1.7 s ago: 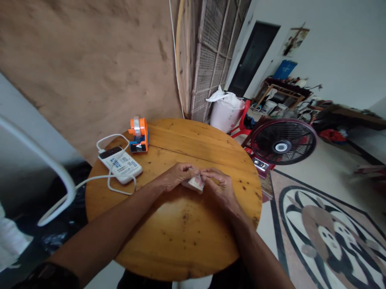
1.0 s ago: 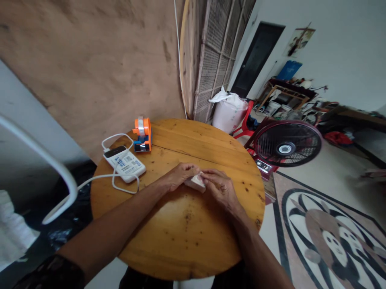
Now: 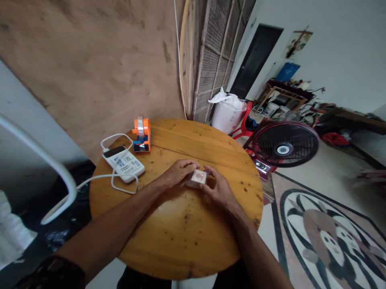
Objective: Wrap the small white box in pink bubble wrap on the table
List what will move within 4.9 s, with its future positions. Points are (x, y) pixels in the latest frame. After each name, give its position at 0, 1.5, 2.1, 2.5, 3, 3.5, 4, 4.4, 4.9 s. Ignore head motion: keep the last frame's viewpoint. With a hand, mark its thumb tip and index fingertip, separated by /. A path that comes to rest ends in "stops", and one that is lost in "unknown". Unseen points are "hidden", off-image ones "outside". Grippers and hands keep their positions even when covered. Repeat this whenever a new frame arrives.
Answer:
left hand: (199, 167)/(201, 169) (200, 175)/(202, 177) (199, 176)/(202, 180) (200, 175)/(201, 177) (200, 174)/(202, 176) (198, 173)/(200, 175) (190, 183)/(200, 161) (198, 186)/(204, 163) (195, 186)/(205, 165)

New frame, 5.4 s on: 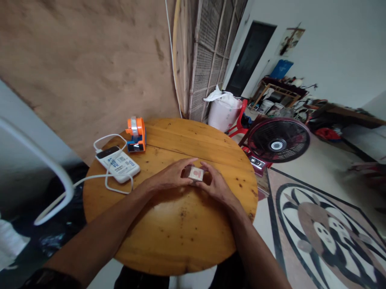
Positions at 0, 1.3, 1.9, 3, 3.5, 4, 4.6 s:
right hand: (197, 183)/(200, 163) (216, 172)/(212, 166) (214, 171)/(209, 169) (200, 179)/(200, 170) (200, 176)/(200, 171) (202, 174)/(201, 173) (201, 172)/(200, 174)

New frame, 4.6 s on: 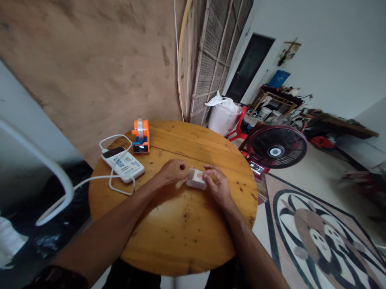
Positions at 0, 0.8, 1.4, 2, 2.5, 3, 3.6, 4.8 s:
small white box: (198, 179) (201, 183) (201, 179) (199, 184) (194, 188) (198, 181) stops
pink bubble wrap sheet: (197, 180) (201, 181) (201, 176) (201, 173) (199, 176) (201, 176) (201, 176) (204, 170)
left hand: (188, 171)/(186, 175) (200, 186)/(198, 172) (200, 187)/(201, 157) (202, 180)/(198, 155) (195, 160)/(194, 156) unknown
right hand: (205, 175)/(204, 177) (211, 173)/(209, 175) (212, 164)/(212, 167) (213, 149)/(214, 153) (213, 143)/(213, 146) (215, 140)/(215, 144) (212, 154)/(215, 163) (227, 162)/(226, 168)

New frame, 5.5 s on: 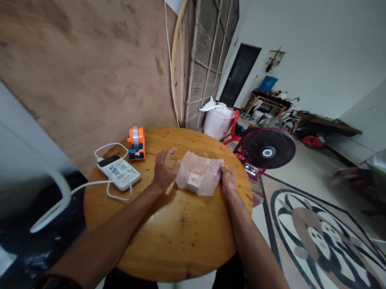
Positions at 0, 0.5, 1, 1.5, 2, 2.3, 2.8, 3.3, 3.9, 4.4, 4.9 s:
small white box: (194, 181) (194, 181) (194, 181) (194, 181) (194, 181) (203, 176) (231, 184) stops
pink bubble wrap sheet: (200, 173) (200, 173) (197, 181) (196, 186) (193, 186) (194, 187) (193, 188) (194, 183) stops
left hand: (178, 162)/(178, 152) (190, 175)/(189, 177) (182, 207)/(195, 211) (189, 216)/(200, 219) (190, 213)/(193, 215) (191, 210)/(194, 214) (190, 213)/(195, 214) (186, 184)/(189, 183) (185, 187)/(184, 183) (184, 184)/(185, 180) (187, 188)/(185, 173)
right hand: (222, 164)/(224, 173) (221, 165)/(223, 173) (221, 164)/(221, 171) (220, 164)/(218, 165) (197, 191)/(194, 177) (205, 184)/(203, 172) (233, 183)/(236, 171) (195, 190)/(193, 180) (199, 185)/(202, 173) stops

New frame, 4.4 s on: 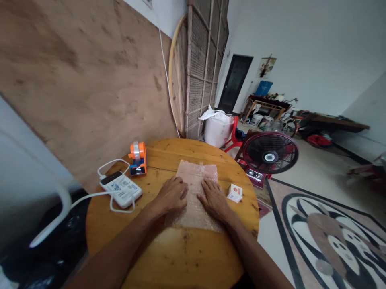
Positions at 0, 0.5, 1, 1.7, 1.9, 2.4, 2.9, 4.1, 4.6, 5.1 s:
small white box: (235, 193) (235, 193) (235, 193) (235, 193) (235, 193) (238, 190) (162, 169) (196, 188) (194, 192) (194, 192)
left hand: (185, 197)/(186, 192) (189, 201)/(186, 185) (186, 204)/(188, 188) (185, 209)/(192, 191) (189, 212)/(193, 192) (190, 216)/(193, 201) (198, 219)/(196, 188) (191, 212)/(193, 178) stops
right hand: (199, 194)/(201, 182) (199, 195)/(202, 182) (203, 192)/(202, 182) (205, 190)/(203, 182) (207, 189)/(203, 181) (238, 195)/(237, 187) (158, 169)/(162, 175) (196, 198)/(197, 189) (194, 200)/(196, 191) (196, 199)/(194, 189)

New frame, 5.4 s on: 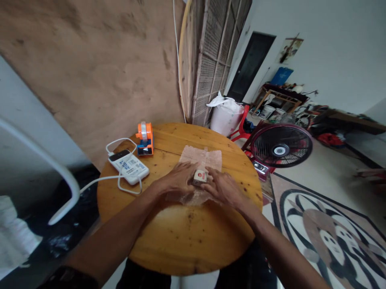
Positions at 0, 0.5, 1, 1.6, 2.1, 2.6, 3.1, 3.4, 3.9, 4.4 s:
pink bubble wrap sheet: (199, 173) (200, 174) (204, 167) (202, 169) (203, 170) (202, 167) (204, 168) (204, 169) (203, 171) (199, 167)
left hand: (194, 189)/(200, 166) (197, 185)/(207, 176) (202, 181)/(206, 175) (198, 185)/(206, 176) (199, 184)/(206, 175) (198, 185)/(198, 178) (198, 177)/(196, 180) stops
right hand: (203, 185)/(206, 170) (205, 205)/(204, 205) (209, 190)/(209, 196) (209, 195)/(207, 200) (208, 196)/(207, 202) (209, 178)/(209, 184) (209, 177)/(208, 182) (211, 178)/(214, 186) (215, 179)/(217, 181) (204, 186)/(200, 184)

